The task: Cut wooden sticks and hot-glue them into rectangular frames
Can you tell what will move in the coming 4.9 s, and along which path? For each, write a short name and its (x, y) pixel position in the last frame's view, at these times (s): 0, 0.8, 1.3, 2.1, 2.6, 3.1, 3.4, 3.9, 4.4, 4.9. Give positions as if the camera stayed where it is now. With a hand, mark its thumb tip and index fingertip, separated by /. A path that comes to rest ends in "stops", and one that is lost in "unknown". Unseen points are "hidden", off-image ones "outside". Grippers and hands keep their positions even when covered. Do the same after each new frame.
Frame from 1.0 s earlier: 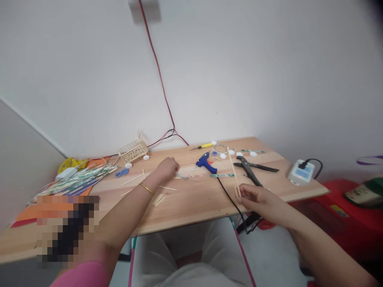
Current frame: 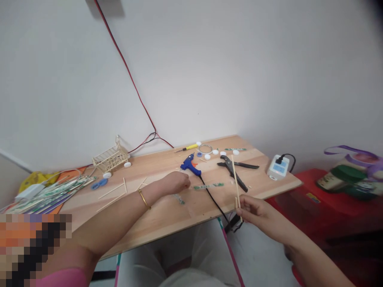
long wooden stick: (236, 185) (241, 183) (234, 184) (204, 165) (175, 187) (179, 198) (176, 198) stops
short wooden stick: (236, 204) (240, 207) (233, 203) (201, 185) hidden hidden hidden hidden hidden hidden
green-printed clear chopstick wrapper: (180, 199) (217, 144) (215, 148) hidden hidden hidden hidden hidden hidden hidden
green-printed clear chopstick wrapper: (208, 187) (221, 152) (215, 163) hidden hidden hidden hidden hidden hidden hidden
left hand: (187, 185)/(186, 189) (201, 148)/(205, 149) (209, 140)/(205, 141) (199, 180)/(199, 180) (174, 205)/(176, 208) (174, 213)/(177, 214) (172, 217)/(176, 217) (174, 219)/(172, 221) (174, 220)/(173, 222) (168, 218)/(171, 216)
right hand: (237, 209)/(240, 215) (240, 213)/(245, 220) (234, 209)/(235, 215) (199, 189)/(205, 196) (175, 212)/(177, 213) (173, 213)/(172, 213) (172, 214)/(171, 215) (171, 219)/(172, 220) (172, 219)/(172, 220) (173, 216)/(173, 218)

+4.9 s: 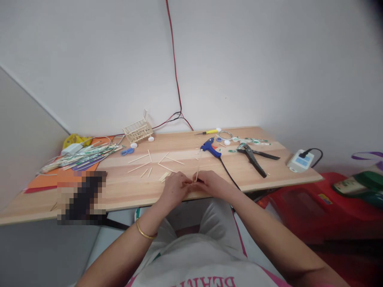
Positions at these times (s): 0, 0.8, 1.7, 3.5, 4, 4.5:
long wooden stick: (197, 169) (197, 168) (209, 156) (195, 146) (198, 143) (214, 152)
black cutting pliers: (253, 155) (253, 155) (253, 155) (278, 145) (220, 174) (207, 177)
left hand: (190, 185)/(192, 184) (193, 186)/(192, 188) (199, 182)/(202, 186) (189, 167)/(190, 174) (186, 168)/(190, 171) (185, 173)/(191, 168)
right hand: (195, 183)/(195, 185) (195, 185)/(194, 186) (197, 179)/(199, 181) (275, 154)/(274, 144) (224, 186)/(219, 171) (212, 189)/(209, 175)

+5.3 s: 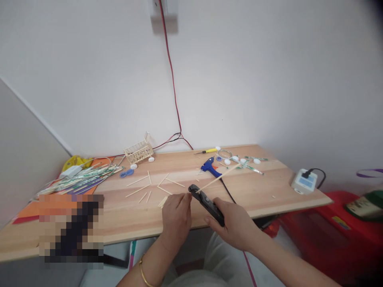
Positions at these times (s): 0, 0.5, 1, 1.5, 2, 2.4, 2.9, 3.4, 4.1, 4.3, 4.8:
long wooden stick: (217, 179) (211, 186) (217, 188) (217, 188) (212, 202) (211, 190) (208, 188) (197, 205) (186, 195) (191, 194) (196, 203)
black cutting pliers: (208, 205) (215, 206) (216, 200) (253, 178) stops
short wooden stick: hidden hidden hidden (193, 193) (167, 191) (162, 199) (162, 201) hidden hidden hidden hidden
short wooden stick: hidden hidden hidden hidden hidden hidden hidden (172, 206) (185, 210) (189, 205) hidden
left hand: (187, 201)/(193, 196) (192, 202)/(193, 203) (191, 201)/(193, 200) (196, 196)/(197, 198) (168, 195)/(169, 195) (158, 201)/(158, 206) (156, 204)/(160, 204) (168, 208)/(169, 212) (189, 212)/(191, 214) (192, 208)/(193, 210) (192, 213)/(194, 215)
right hand: (209, 216)/(215, 216) (207, 205)/(221, 221) (211, 203)/(223, 215) (244, 181)/(258, 178) (216, 204)/(218, 207) (215, 191)/(218, 193) (210, 189)/(213, 192) (204, 200)/(199, 204) (194, 188)/(189, 183) (192, 203)/(191, 203) (195, 210)/(194, 214)

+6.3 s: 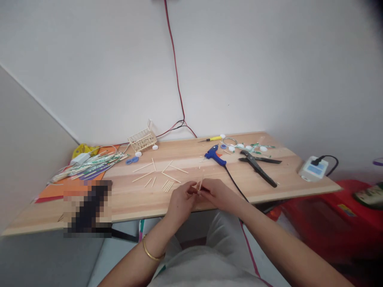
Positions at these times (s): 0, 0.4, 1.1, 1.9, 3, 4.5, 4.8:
long wooden stick: (200, 184) (202, 187) (212, 175) (191, 174) (207, 179) (209, 196) (208, 193)
black cutting pliers: (257, 165) (257, 165) (257, 165) hidden (211, 200) (214, 219) (209, 213)
short wooden stick: (197, 187) (199, 190) (205, 190) hidden hidden hidden hidden
left hand: (196, 196)/(200, 185) (198, 198)/(200, 188) (204, 193)/(207, 199) (186, 189)/(189, 192) (188, 190)/(192, 187) (191, 205)/(193, 205) (191, 199)/(192, 199)
right hand: (201, 193)/(199, 194) (200, 195)/(199, 198) (211, 191)/(210, 186) unknown

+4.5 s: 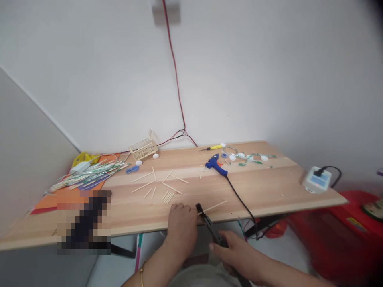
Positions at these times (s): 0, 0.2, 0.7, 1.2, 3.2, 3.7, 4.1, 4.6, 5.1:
long wooden stick: (211, 208) (209, 205) (207, 187) (211, 181) (211, 175) stops
black cutting pliers: (217, 235) (207, 227) (208, 204) (216, 196) (258, 182) stops
short wooden stick: hidden hidden hidden hidden (146, 186) (146, 190) (146, 188) (163, 190) (186, 193)
left hand: (192, 218)/(195, 218) (192, 211)/(194, 212) (194, 195)/(194, 197) (196, 185)/(196, 189) (147, 188)/(143, 196) (143, 192)/(142, 199) (145, 190)/(144, 195) (156, 189)/(154, 193) (188, 197)/(191, 202)
right hand: (208, 245)/(212, 251) (205, 232)/(213, 243) (205, 209)/(215, 217) (212, 202)/(219, 206) (248, 186)/(254, 181) (254, 182)/(259, 174) unknown

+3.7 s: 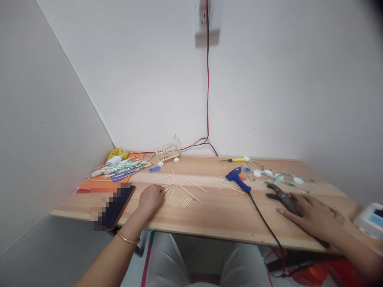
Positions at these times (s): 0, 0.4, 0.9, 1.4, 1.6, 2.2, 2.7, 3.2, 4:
long wooden stick: (232, 188) (232, 188) (232, 188) (232, 188) (232, 188) (232, 188) (232, 188) (232, 188) (218, 203)
short wooden stick: (166, 190) (166, 188) (183, 193) (207, 200) (207, 205) hidden hidden (212, 210) (209, 202)
left hand: (163, 191)/(162, 197) (166, 189)/(164, 194) (175, 191)/(173, 194) (208, 205)/(211, 211) (209, 209)/(211, 213) (205, 219)/(207, 214) (207, 221)/(209, 214) (214, 216)/(212, 215) (214, 207)/(211, 211)

